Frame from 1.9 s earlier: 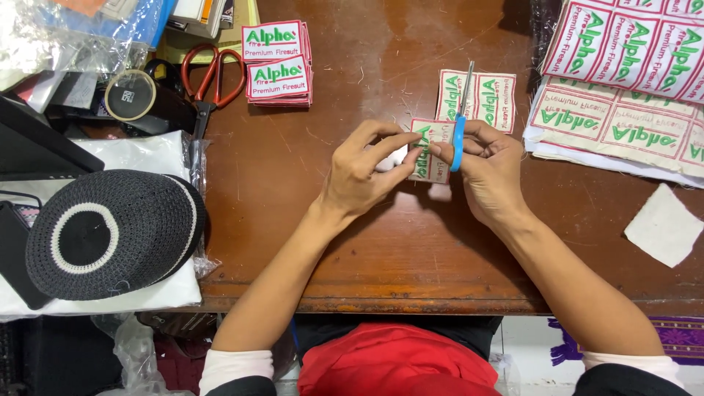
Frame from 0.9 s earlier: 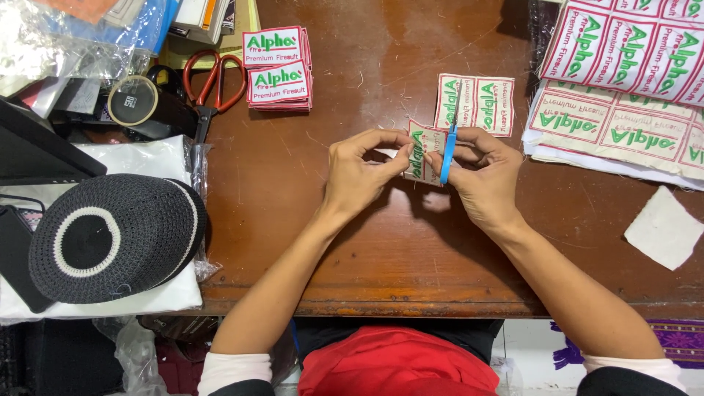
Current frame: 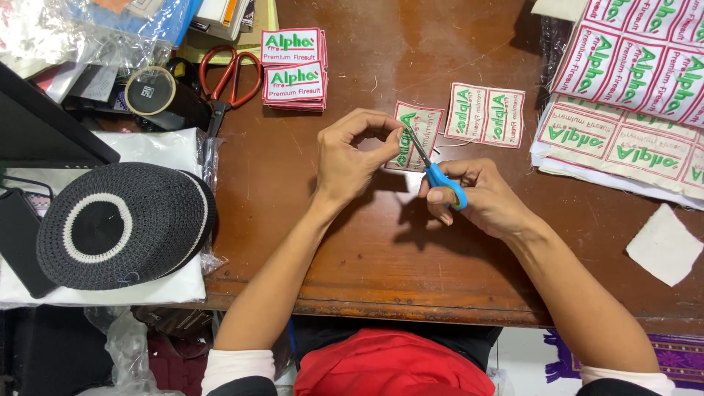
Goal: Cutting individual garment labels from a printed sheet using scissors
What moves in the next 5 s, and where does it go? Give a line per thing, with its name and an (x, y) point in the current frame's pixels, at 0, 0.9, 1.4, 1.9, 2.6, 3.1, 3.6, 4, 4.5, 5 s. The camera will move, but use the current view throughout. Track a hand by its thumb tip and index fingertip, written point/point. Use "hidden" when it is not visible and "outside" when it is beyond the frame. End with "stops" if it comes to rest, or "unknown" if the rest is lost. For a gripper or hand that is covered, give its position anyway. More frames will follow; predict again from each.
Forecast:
blue-handled scissors: (431, 168) (476, 128) (496, 116) (491, 123) (487, 125) (480, 125) (434, 167) (433, 166) (431, 162) (436, 154)
single Alpha garment label: (414, 137) (424, 148) (445, 132) (440, 140) (438, 144) (429, 146) (389, 118) (391, 126) (393, 124) (397, 123)
left hand: (402, 131)/(399, 126) (410, 139)/(408, 132) (401, 154)/(401, 123) (384, 392)/(352, 382) (401, 294)/(416, 350) (427, 156)/(426, 131) (404, 128)/(392, 116) (403, 134)/(395, 124) (406, 134)/(403, 120) (407, 131)/(404, 111)
right hand: (425, 198)/(425, 199) (440, 149)/(458, 130) (453, 139)/(477, 123) (454, 150)/(475, 138) (438, 155)/(459, 140) (446, 152)/(466, 132) (425, 203)/(425, 193) (438, 196)/(424, 194) (440, 184)/(415, 189) (437, 184)/(415, 179)

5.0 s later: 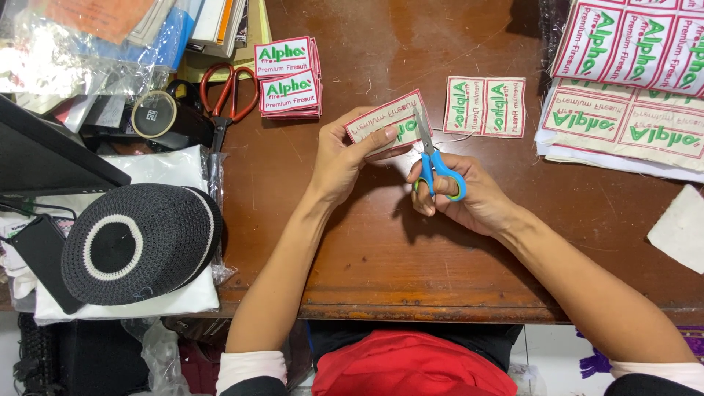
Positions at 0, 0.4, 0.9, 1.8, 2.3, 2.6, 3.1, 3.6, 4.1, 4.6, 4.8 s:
blue-handled scissors: (429, 152) (451, 136) (477, 123) (464, 133) (465, 133) (463, 134) (428, 166) (429, 161) (418, 171) (418, 167) (421, 162)
single Alpha garment label: (387, 124) (386, 123) (418, 140) (420, 150) (417, 153) (414, 159) (395, 139) (397, 141) (401, 130) (407, 127) (408, 120)
left hand: (397, 131)/(394, 111) (400, 131)/(387, 96) (424, 146)/(420, 124) (421, 149)/(425, 144) (418, 149)/(419, 147) (419, 157)/(413, 153) (394, 134)/(390, 130) (398, 135)/(394, 131) (387, 121)/(392, 115) (390, 120)/(396, 116) (392, 120)/(397, 118)
right hand: (432, 182)/(411, 178) (428, 166)/(432, 151) (441, 145)/(461, 128) (437, 147)/(453, 131) (437, 147)/(454, 132) (435, 148)/(452, 131) (420, 198)/(423, 197) (419, 194)/(422, 192) (416, 196)/(415, 202) (417, 186)/(410, 200) (420, 179)/(408, 196)

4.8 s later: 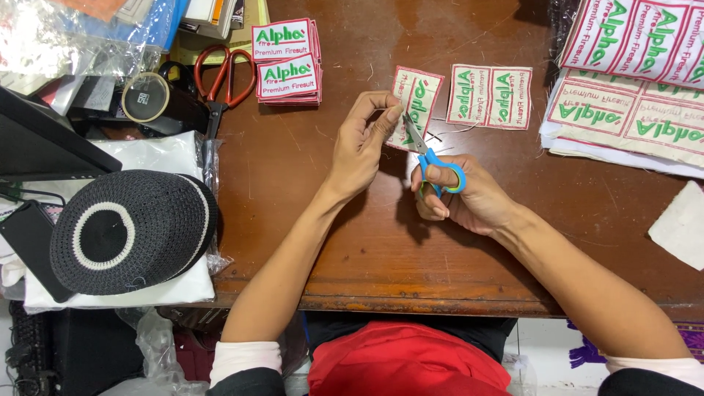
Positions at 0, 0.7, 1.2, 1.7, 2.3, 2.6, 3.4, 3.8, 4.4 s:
blue-handled scissors: (425, 153) (465, 131) (506, 96) (477, 118) (428, 158) stops
single Alpha garment label: (412, 109) (404, 103) (446, 111) (420, 139) (420, 124) (424, 121) (430, 118) (442, 114) (452, 114)
left hand: (395, 108)/(401, 107) (389, 104)/(396, 106) (416, 140)/(417, 142) (412, 137)/(410, 106) (408, 122)/(405, 104) (408, 122)/(404, 109) (411, 124)/(407, 109) (408, 124)/(408, 114) (409, 126)/(406, 120)
right hand: (423, 171)/(410, 188) (428, 157)/(440, 150) (456, 116)/(481, 105) (438, 137)/(459, 121) (421, 189)/(415, 192) (429, 182)/(419, 188) (419, 189)/(411, 181) (420, 189)/(410, 178) (432, 193)/(409, 188)

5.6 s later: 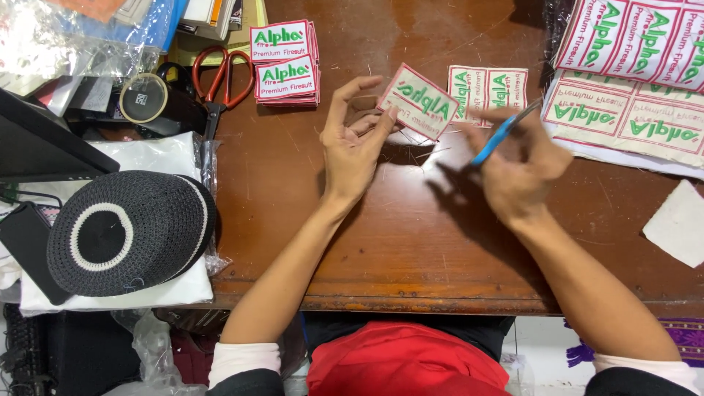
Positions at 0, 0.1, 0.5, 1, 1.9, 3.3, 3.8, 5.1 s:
blue-handled scissors: (508, 124) (525, 102) (480, 112) (468, 124) (503, 112) (499, 117) (474, 119) (431, 167)
single Alpha garment label: (418, 102) (428, 116) (462, 151) (464, 164) (435, 121) (424, 125) (437, 154) (411, 134)
left hand: (394, 110)/(374, 79) (408, 122)/(395, 95) (440, 151)/(439, 121) (434, 162)/(434, 156) (403, 130)/(398, 127) (398, 125)/(397, 116) (413, 138)/(411, 130) (400, 124)/(401, 118)
right hand: (458, 123)/(482, 113) (472, 111)/(498, 97) (446, 145)/(462, 122) (447, 158)/(454, 140) (465, 147)/(475, 135) (452, 136)/(466, 129) (433, 144)/(452, 131) (424, 202)/(428, 202)

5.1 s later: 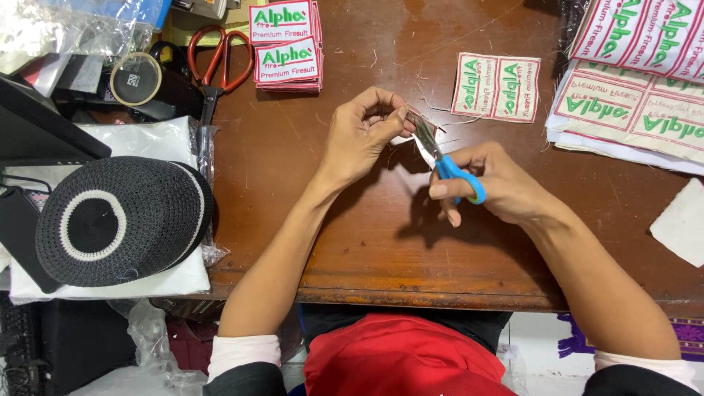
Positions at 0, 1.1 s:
right hand: (431, 196)/(436, 196) (421, 186)/(428, 191)

